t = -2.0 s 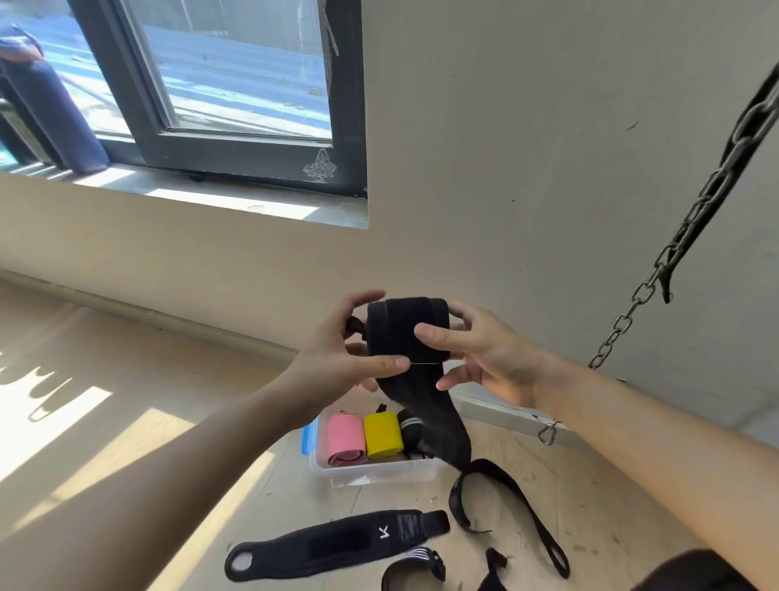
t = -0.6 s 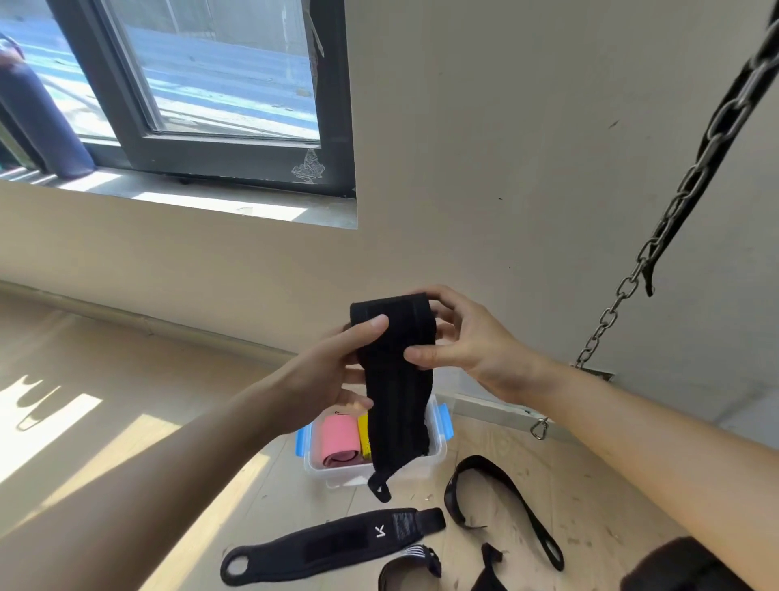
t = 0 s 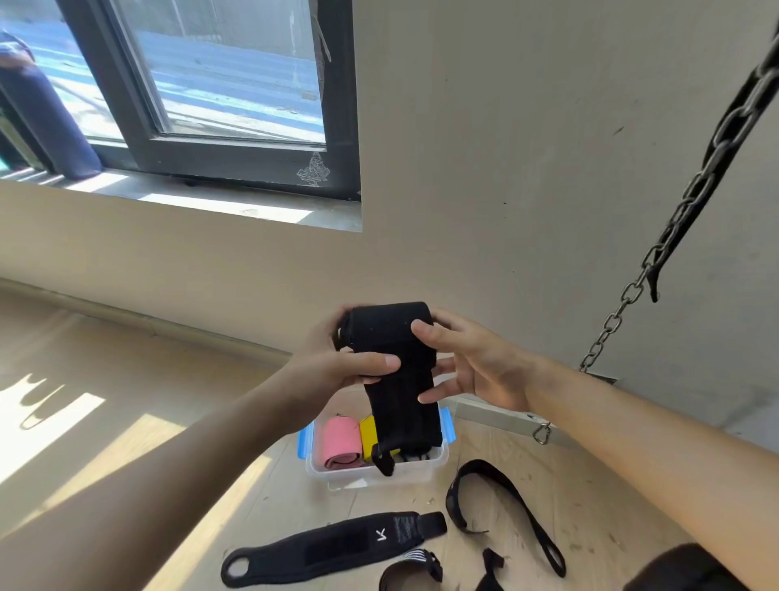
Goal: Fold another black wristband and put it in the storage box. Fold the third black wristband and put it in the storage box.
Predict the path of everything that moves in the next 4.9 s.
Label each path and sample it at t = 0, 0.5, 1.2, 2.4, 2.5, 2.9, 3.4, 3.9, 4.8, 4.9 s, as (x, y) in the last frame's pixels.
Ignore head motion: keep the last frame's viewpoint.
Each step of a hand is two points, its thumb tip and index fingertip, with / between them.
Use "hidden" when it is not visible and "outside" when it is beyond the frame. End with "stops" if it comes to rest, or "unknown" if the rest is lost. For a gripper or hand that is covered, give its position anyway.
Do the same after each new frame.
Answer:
black wristband with thumb loop: (392, 350) (396, 347) (399, 349) (382, 406) (381, 415) (360, 447) (356, 453) stops
black and white striped wristband: (410, 567) (410, 567) (410, 567) (410, 567) (410, 567) (410, 567) (410, 567) (410, 567) outside outside
left hand: (393, 367)/(386, 318) (392, 339)/(392, 325) (392, 355)/(394, 339) (338, 442)/(338, 418) (330, 451)/(332, 430) (330, 460)/(325, 463) (338, 471)/(325, 476) (336, 471)/(324, 475) (377, 575)/(374, 545) (378, 563)/(368, 524)
right hand: (410, 329)/(396, 327) (417, 361)/(408, 299) (418, 352)/(409, 320) (385, 420)/(385, 382) (379, 429)/(376, 394) (363, 456)/(351, 428) (361, 454)/(352, 438) (355, 464)/(351, 442) (417, 554)/(414, 554) (400, 535)/(393, 535)

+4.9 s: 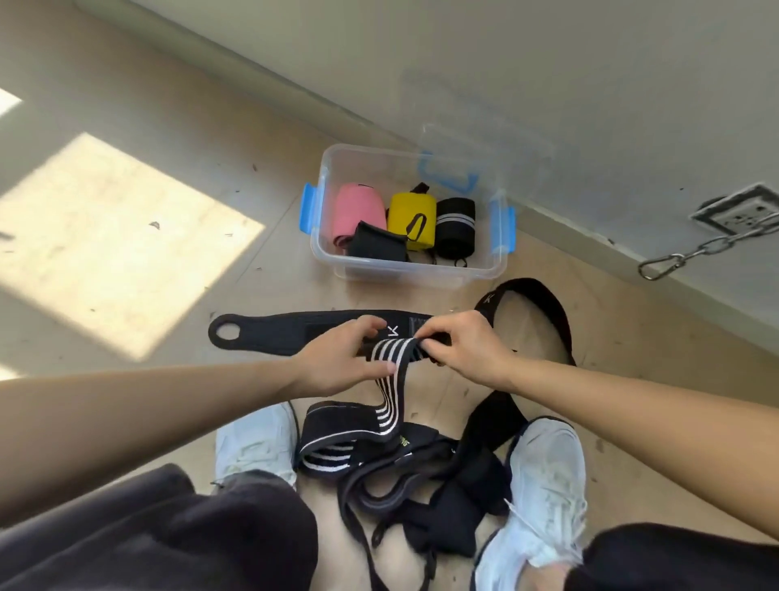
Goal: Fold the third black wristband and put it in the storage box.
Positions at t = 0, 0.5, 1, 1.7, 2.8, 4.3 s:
black and white striped wristband: (383, 402) (375, 340) (398, 373) (383, 363) (363, 342) (387, 346)
black wristband with white label: (402, 478) (402, 478) (428, 483) (490, 380) (521, 377) (618, 430)
black wristband with yellow lettering: (408, 445) (408, 445) (408, 445) (367, 445) (355, 386) (379, 388)
left hand: (394, 365)/(385, 322) (368, 333)/(372, 319) (389, 368)/(393, 331) (382, 412)/(387, 376) (358, 367)/(353, 341) (395, 346)/(398, 323)
right hand: (424, 341)/(414, 339) (415, 349)/(415, 337) (440, 445)/(442, 434) (486, 352)/(489, 351) (539, 361)/(530, 339) (453, 366)/(444, 359)

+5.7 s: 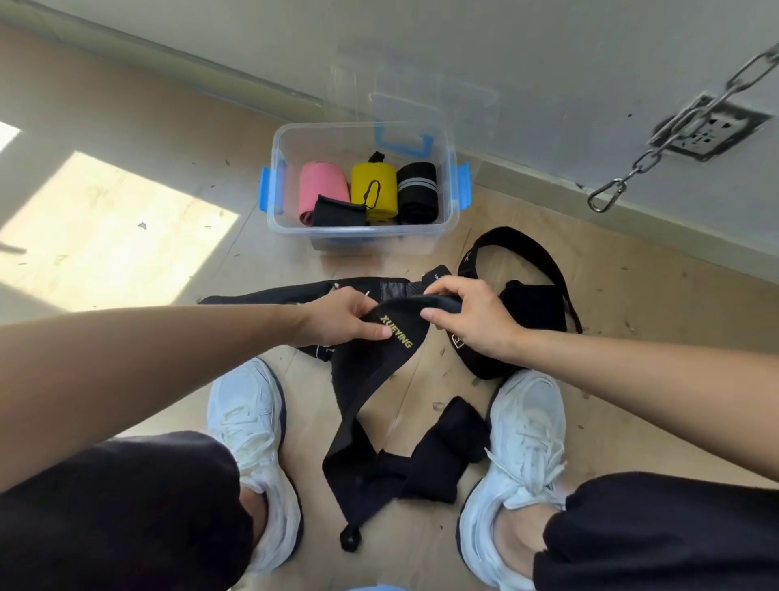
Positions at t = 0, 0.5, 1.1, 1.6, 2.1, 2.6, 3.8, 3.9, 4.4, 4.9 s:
black and white striped wristband: (324, 352) hidden hidden hidden hidden (371, 315) (324, 453) stops
black wristband with yellow lettering: (368, 359) (339, 360) (329, 337) (360, 318) (335, 323) (375, 282) (305, 213) (298, 211) (258, 196) (258, 263)
black wristband with yellow lettering: (438, 456) (437, 454) (427, 292) (405, 286) (425, 287) (455, 225) (531, 165) (522, 164) (457, 152) (609, 161)
left hand: (391, 333)/(388, 335) (366, 329)/(360, 321) (350, 294)/(345, 277) (385, 280)/(384, 283) (358, 278)/(364, 279) (407, 220)/(412, 239) (430, 114)/(414, 130) (422, 127)/(421, 134) (379, 69)/(358, 109) (337, 203)/(332, 208)
right hand: (422, 313)/(423, 298) (440, 423)/(432, 417) (453, 272)/(454, 273) (427, 265)/(420, 256) (441, 264)/(443, 263) (483, 181)/(491, 173) (448, 140)/(456, 55) (459, 138)/(484, 83) (444, 140)/(425, 98) (585, 125)/(582, 112)

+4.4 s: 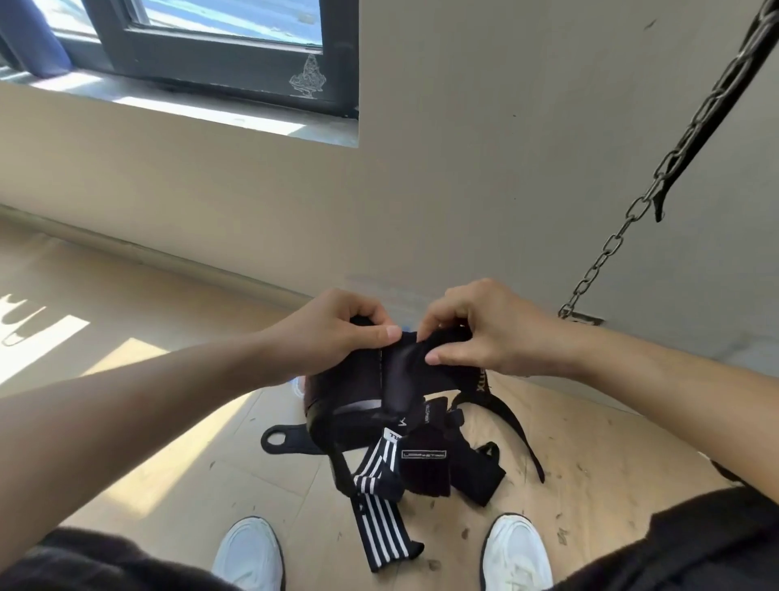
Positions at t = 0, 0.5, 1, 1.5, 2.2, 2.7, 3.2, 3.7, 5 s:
black wristband with yellow lettering: (344, 380) (335, 416) (354, 377) (338, 357) (345, 341) (309, 335) (345, 371) (341, 366) (349, 387)
black wristband with yellow lettering: (432, 366) (482, 368) (482, 352) (468, 342) (413, 306) (483, 323) (455, 366) (438, 386) (422, 362)
left hand: (398, 330)/(390, 344) (374, 381)/(372, 384) (363, 354)/(377, 342) (393, 310)/(373, 321) (382, 279)/(369, 291) (358, 311)/(349, 308) (390, 336)/(387, 328) (388, 340)/(384, 331) (393, 355)/(372, 345)
right hand: (426, 357)/(417, 342) (478, 351)/(475, 348) (477, 327)/(479, 338) (458, 273)/(462, 283) (444, 341)/(429, 334) (474, 290)/(464, 292) (450, 307)/(430, 329) (428, 354)/(400, 343) (426, 350)/(429, 344)

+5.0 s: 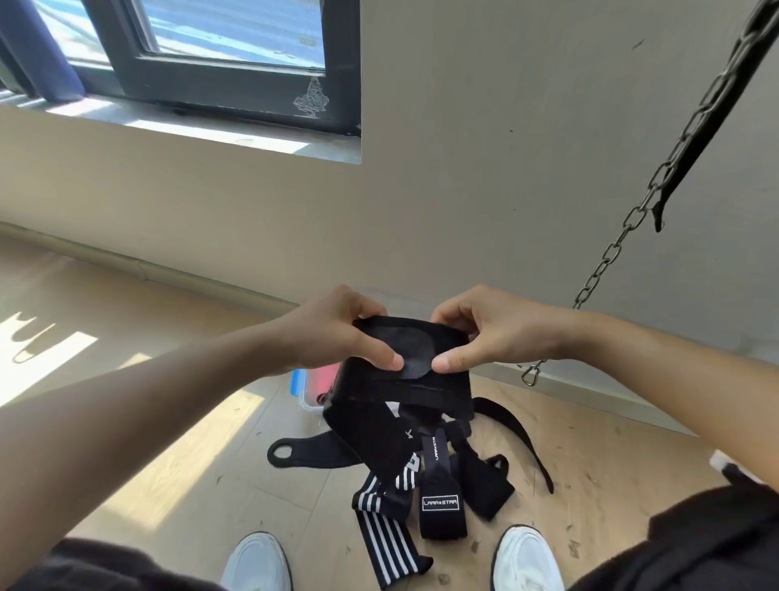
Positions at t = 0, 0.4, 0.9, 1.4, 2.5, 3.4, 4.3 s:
black wristband with yellow lettering: (359, 396) (329, 381) (346, 398) (354, 419) stops
black wristband with yellow lettering: (428, 372) (444, 358) (454, 326) (427, 324) (399, 282) (393, 240) (383, 258)
left hand: (400, 365)/(379, 355) (373, 345)/(354, 330) (374, 358)/(357, 355) (409, 331)/(401, 311) (381, 245)/(388, 240) (390, 219)/(396, 205) (391, 245)/(389, 232)
right hand: (431, 359)/(435, 354) (486, 374)/(485, 366) (467, 307)/(461, 313) (442, 305)/(430, 293) (417, 234)/(419, 278) (419, 215)/(415, 194) (407, 230)/(400, 240)

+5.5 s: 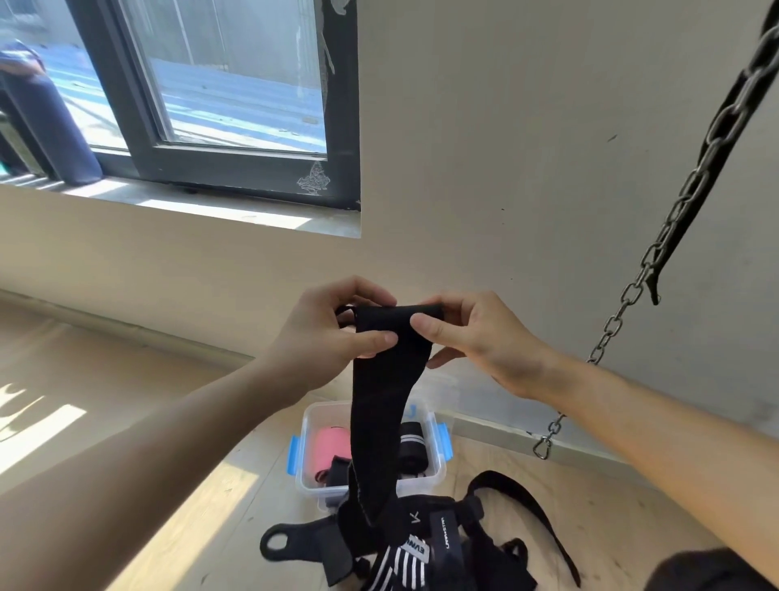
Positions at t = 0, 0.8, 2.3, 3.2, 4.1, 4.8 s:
black wristband with yellow lettering: (359, 530) (370, 510) (390, 509) (401, 504) (422, 446) (403, 434)
black wristband with yellow lettering: (392, 347) (396, 335) (400, 348) (405, 337) (406, 326) (401, 324)
left hand: (390, 341)/(389, 310) (391, 328)/(394, 304) (406, 329)/(403, 333) (399, 313)/(409, 319) (404, 318)/(399, 319) (402, 345)/(395, 299)
right hand: (416, 321)/(404, 319) (415, 310)/(400, 303) (410, 335)/(403, 313) (420, 323)/(412, 301) (418, 327)/(406, 304) (416, 324)/(400, 321)

